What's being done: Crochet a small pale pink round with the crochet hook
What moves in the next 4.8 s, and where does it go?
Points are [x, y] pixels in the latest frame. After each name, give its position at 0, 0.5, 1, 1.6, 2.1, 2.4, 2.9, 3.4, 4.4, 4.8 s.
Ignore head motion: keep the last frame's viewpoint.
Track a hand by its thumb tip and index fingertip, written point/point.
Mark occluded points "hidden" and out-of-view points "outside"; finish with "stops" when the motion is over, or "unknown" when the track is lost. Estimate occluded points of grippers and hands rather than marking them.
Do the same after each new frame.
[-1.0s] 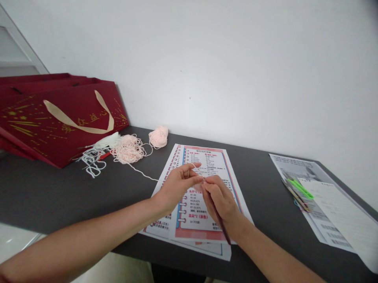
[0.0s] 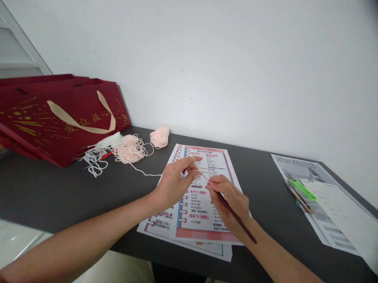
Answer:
crochet hook with dark red handle: [229, 208] [230, 180] [225, 207] [235, 189] [240, 186] [238, 187] [230, 178] [233, 179] [228, 206] [229, 205]
small pale pink crocheted round: [194, 178] [199, 182] [201, 190] [197, 182] [193, 183] [190, 185] [195, 180] [200, 181] stops
left hand: [199, 172]/[200, 174] [203, 175]/[205, 162] [208, 181]/[205, 161] [202, 175]/[205, 162] [200, 179]/[206, 167] [197, 182]/[207, 171] [201, 177]/[207, 166] [205, 176]/[205, 163] [202, 174]/[201, 162] [202, 173]/[200, 160]
right hand: [211, 191]/[209, 193] [216, 175]/[220, 179] [208, 188]/[208, 191] [215, 181]/[218, 182] [217, 182]/[220, 183] [216, 185]/[221, 185] [218, 176]/[222, 177] [218, 173]/[221, 177] [209, 190]/[208, 191] [210, 185]/[209, 188]

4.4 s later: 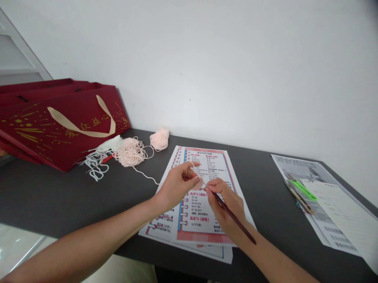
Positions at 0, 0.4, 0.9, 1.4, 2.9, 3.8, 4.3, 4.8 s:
crochet hook with dark red handle: [228, 211] [229, 209] [221, 211] [226, 210] [235, 183] [230, 197] [230, 191] [228, 213]
left hand: [202, 178]/[201, 165] [202, 176]/[200, 163] [206, 183]/[206, 166] [208, 183]/[207, 168] [206, 183]/[204, 168] stops
right hand: [209, 194]/[208, 195] [210, 189]/[209, 192] [206, 193]/[201, 198] [209, 192]/[205, 193] [214, 179]/[215, 184] [202, 192]/[204, 184] [206, 185]/[208, 187] [210, 192]/[209, 194]

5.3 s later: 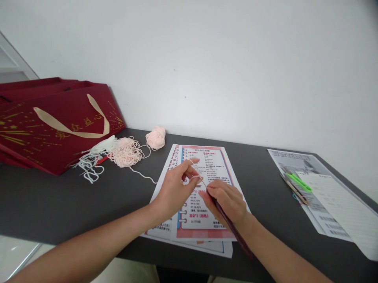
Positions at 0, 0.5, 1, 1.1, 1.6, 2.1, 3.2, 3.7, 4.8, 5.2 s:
crochet hook with dark red handle: [226, 218] [241, 181] [232, 176] [231, 175] [226, 177] [224, 180] [228, 179] [231, 179] [237, 185] [227, 205]
small pale pink crocheted round: [196, 182] [202, 188] [202, 190] [202, 190] [203, 188] [202, 186] [203, 184] [201, 186] [198, 188] [196, 185]
left hand: [199, 176]/[202, 162] [203, 187]/[208, 190] [204, 186]/[208, 173] [205, 184]/[206, 167] [206, 182]/[203, 164] [206, 180]/[203, 165] [203, 178]/[202, 164] [204, 182]/[202, 164] [201, 183]/[200, 164] [197, 180]/[197, 163]
right hand: [205, 196]/[206, 203] [220, 169]/[225, 186] [217, 168]/[225, 181] [216, 169]/[224, 179] [213, 170]/[211, 173] [208, 183]/[210, 177] [211, 185]/[214, 175] [213, 175]/[215, 177] [213, 182]/[216, 185] [207, 187]/[209, 193]

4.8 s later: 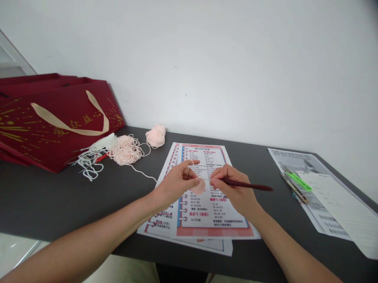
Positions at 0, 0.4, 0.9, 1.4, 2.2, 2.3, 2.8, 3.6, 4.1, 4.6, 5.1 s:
crochet hook with dark red handle: [238, 184] [228, 204] [216, 212] [218, 216] [231, 180] [232, 185] [233, 177] [233, 184] [237, 180] [237, 185] [233, 179]
small pale pink crocheted round: [198, 186] [196, 184] [196, 183] [197, 189] [192, 177] [192, 177] [197, 180] [199, 183] [192, 185] [188, 193] [191, 188]
left hand: [202, 181]/[201, 163] [198, 179]/[198, 162] [199, 178]/[196, 159] [202, 183]/[205, 172] [197, 172]/[200, 155] [197, 173]/[202, 155] [199, 176]/[204, 161] [203, 176]/[206, 165] [198, 181]/[206, 167] [193, 189]/[207, 177] [198, 186]/[207, 174]
right hand: [213, 180]/[217, 184] [208, 186]/[209, 192] [203, 192]/[199, 198] [204, 194]/[199, 199] [214, 172]/[216, 180] [211, 176]/[212, 182] [214, 175]/[217, 179] [211, 179]/[214, 180] [216, 180]/[219, 178] [214, 188]/[219, 188] [217, 182]/[222, 182]

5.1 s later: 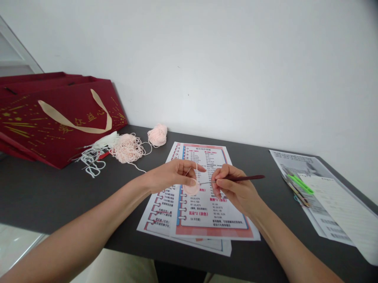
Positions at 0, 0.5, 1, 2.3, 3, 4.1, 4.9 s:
crochet hook with dark red handle: [233, 179] [237, 182] [241, 188] [217, 215] [231, 181] [219, 209] [239, 182]
small pale pink crocheted round: [191, 187] [198, 182] [197, 181] [199, 186] [193, 177] [200, 188] [194, 182]
left hand: [198, 185]/[207, 173] [205, 177]/[203, 166] [204, 176]/[203, 164] [205, 180]/[206, 168] [197, 171]/[201, 165] [207, 180]/[204, 160] [200, 177]/[206, 166]
right hand: [218, 181]/[223, 182] [215, 176]/[219, 179] [214, 179]/[217, 183] [204, 190]/[200, 197] [214, 172]/[216, 180] [205, 188]/[203, 193] [216, 179]/[221, 179]

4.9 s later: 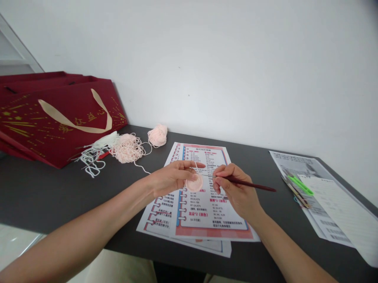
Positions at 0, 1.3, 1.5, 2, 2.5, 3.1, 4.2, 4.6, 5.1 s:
crochet hook with dark red handle: [240, 182] [239, 182] [241, 186] [233, 201] [227, 197] [221, 207] [232, 184] [228, 201] [231, 181]
small pale pink crocheted round: [194, 182] [198, 181] [197, 181] [196, 178] [195, 180] [199, 181] [195, 175] [193, 175] [200, 183]
left hand: [200, 177]/[206, 166] [204, 175]/[203, 162] [203, 175]/[203, 162] [198, 174]/[201, 161] [197, 174]/[199, 161] [201, 176]/[204, 162] [198, 171]/[200, 155] [197, 170]/[200, 157] [204, 176]/[204, 160]
right hand: [217, 179]/[221, 180] [217, 177]/[221, 180] [216, 178]/[220, 181] [210, 185]/[212, 188] [208, 184]/[208, 187] [205, 190]/[201, 193] [214, 173]/[217, 180] [210, 187]/[209, 189] [213, 176]/[216, 179]

